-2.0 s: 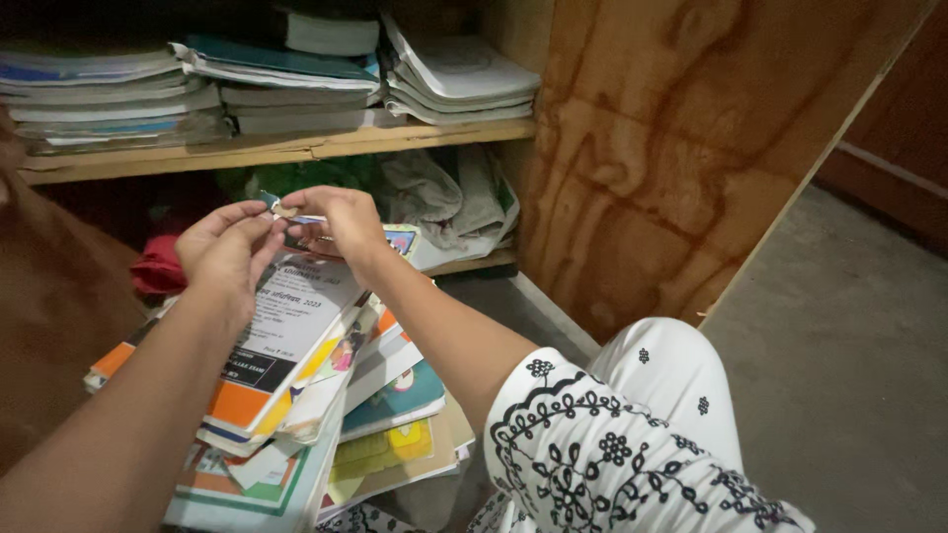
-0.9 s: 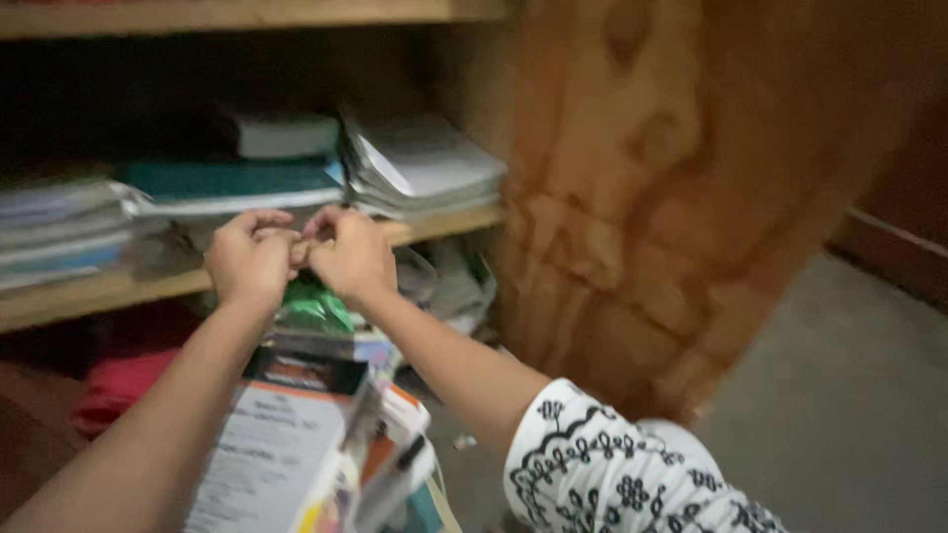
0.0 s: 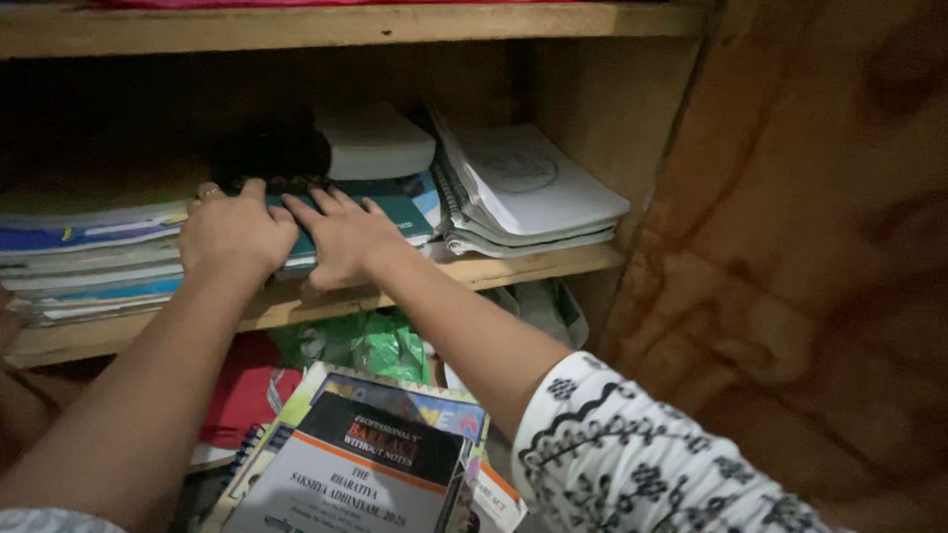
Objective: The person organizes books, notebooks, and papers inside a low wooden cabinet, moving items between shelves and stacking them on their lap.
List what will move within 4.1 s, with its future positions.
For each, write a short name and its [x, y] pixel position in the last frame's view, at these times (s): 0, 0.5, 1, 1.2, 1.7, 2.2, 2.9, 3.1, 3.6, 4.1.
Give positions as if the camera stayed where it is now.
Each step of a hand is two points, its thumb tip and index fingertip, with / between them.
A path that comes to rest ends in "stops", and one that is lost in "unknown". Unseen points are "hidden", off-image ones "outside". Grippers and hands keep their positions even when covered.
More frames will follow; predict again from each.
dark green AAYAAM notebook: [348, 200] [321, 203] [323, 198] [321, 200] [315, 253] [355, 352] [313, 411] [313, 424] [337, 425] [371, 467]
left hand: [274, 212]/[256, 192] [270, 208]/[252, 190] [315, 272]/[297, 201] [304, 280]/[294, 214] [271, 421]/[269, 362] outside/[281, 528] [298, 530]/[248, 500] [281, 514]/[263, 484] [323, 466]/[294, 504] [284, 349]/[288, 323]
right hand: [312, 289]/[288, 195] [321, 262]/[290, 189] [330, 261]/[316, 195] [332, 264]/[315, 199] [335, 373]/[328, 359] [360, 526]/[346, 492] outside/[321, 497] outside/[341, 513] [331, 476]/[351, 470] [311, 381]/[309, 366]

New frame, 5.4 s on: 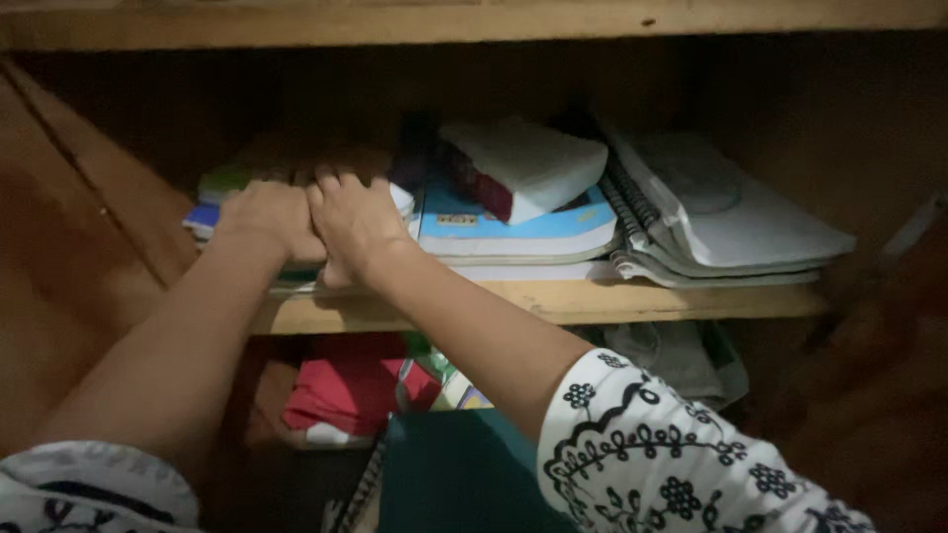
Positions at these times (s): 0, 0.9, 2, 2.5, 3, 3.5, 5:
yellow and orange book: [296, 167] [345, 157] [411, 479] [406, 472] stops
purple and white Hindi textbook: hidden hidden [295, 185] [323, 170] [334, 170] [364, 204] [447, 432]
purple textbook with India map: [203, 218] [203, 218] [203, 218] [203, 218] [203, 218] [203, 218] [347, 171]
left hand: [317, 250]/[296, 218] [319, 242]/[321, 214] [384, 409]/[386, 408] [303, 229]/[288, 171] [304, 236]/[301, 209] [312, 338]/[307, 296] [306, 244]/[279, 169]
right hand: [331, 274]/[325, 199] [350, 220]/[351, 225] [403, 450]/[404, 407] [316, 261]/[314, 186] [324, 269]/[324, 212] [354, 316]/[349, 293] [316, 245]/[316, 189]

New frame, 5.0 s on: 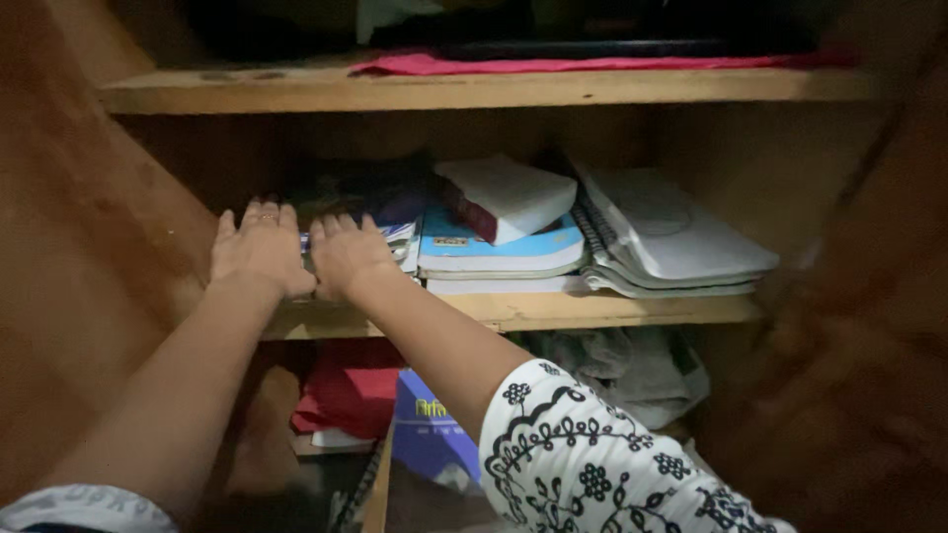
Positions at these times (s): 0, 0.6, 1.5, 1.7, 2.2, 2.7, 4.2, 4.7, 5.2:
purple textbook with India map: [348, 204] [347, 225] [409, 474] outside [468, 496] [452, 497] [481, 431] [456, 411] [455, 406]
left hand: [310, 272]/[285, 204] [326, 285]/[307, 263] [369, 532]/[374, 443] outside/[405, 497] [441, 447]/[432, 378] [461, 425]/[378, 391] outside/[567, 393] [566, 495]/[534, 371] [518, 409]/[515, 390]
right hand: [319, 272]/[319, 221] [345, 282]/[342, 262] [469, 476]/[434, 452] outside/[456, 526] [455, 495]/[457, 455] [490, 462]/[566, 403] [584, 370]/[607, 349] [556, 349]/[548, 323] [577, 347]/[553, 321]

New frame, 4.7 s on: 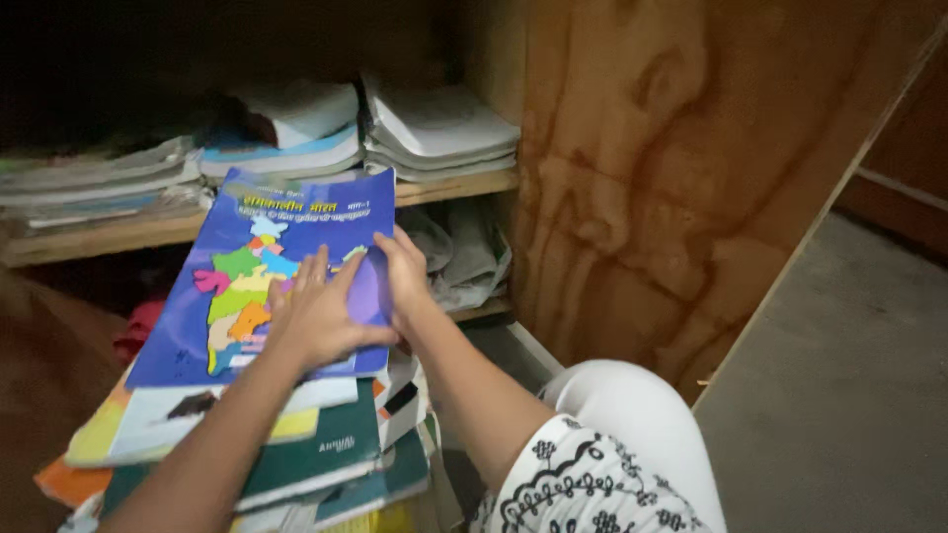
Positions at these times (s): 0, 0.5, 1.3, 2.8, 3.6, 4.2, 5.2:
purple textbook with India map: [274, 278] [278, 274] [269, 282] [282, 282] [255, 371] [259, 368] [261, 350]
left hand: [391, 340]/[356, 252] [351, 290]/[350, 279] [292, 250]/[289, 264] [247, 276]/[207, 266] [323, 271]/[295, 245] [316, 271]/[307, 266] [259, 245]/[260, 242]
right hand: [378, 237]/[372, 221] [383, 223]/[370, 213] [397, 208]/[335, 217] [414, 214]/[369, 221] [334, 292]/[321, 281] [328, 279]/[328, 242] [263, 245]/[268, 258]

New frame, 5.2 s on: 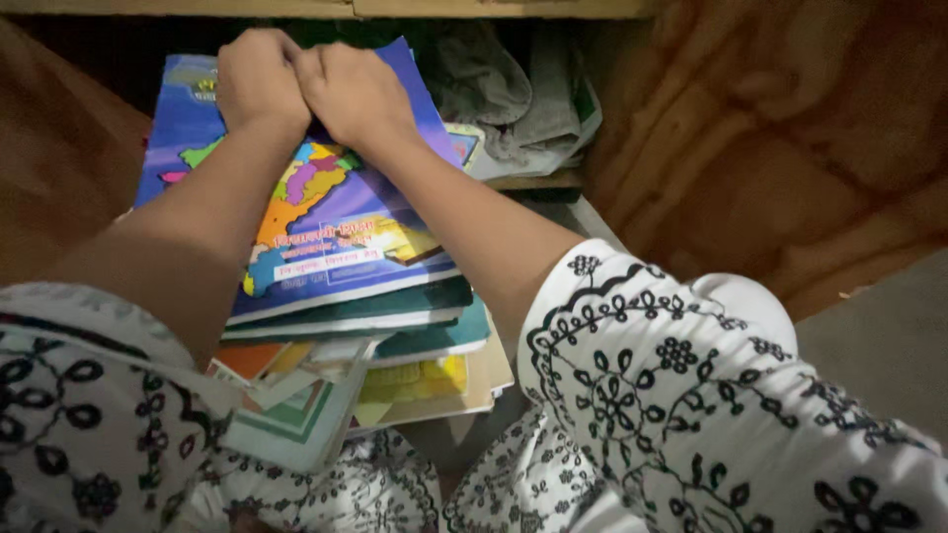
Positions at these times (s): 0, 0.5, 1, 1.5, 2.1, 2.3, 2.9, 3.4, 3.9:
purple textbook with India map: [296, 192] [305, 217] [330, 230] stops
left hand: [296, 57]/[296, 54] [309, 72]/[306, 77] [270, 18]/[267, 21] outside outside outside outside outside outside
right hand: [302, 48]/[307, 74] [302, 64]/[327, 98] [340, 91]/[317, 66] outside [138, 6]/outside outside outside outside outside

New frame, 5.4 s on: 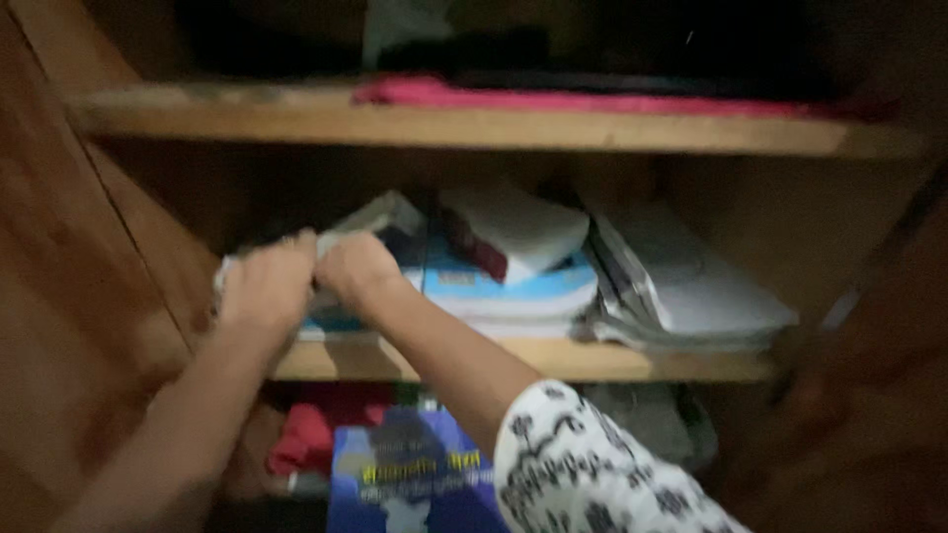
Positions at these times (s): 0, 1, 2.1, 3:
bundle of books with green illustrated cover: [326, 244] outside [277, 485] hidden
left hand: [300, 270]/[303, 250] outside/[293, 515] [207, 487]/outside unknown
right hand: [336, 276]/[335, 275] outside [316, 387]/[370, 329] outside

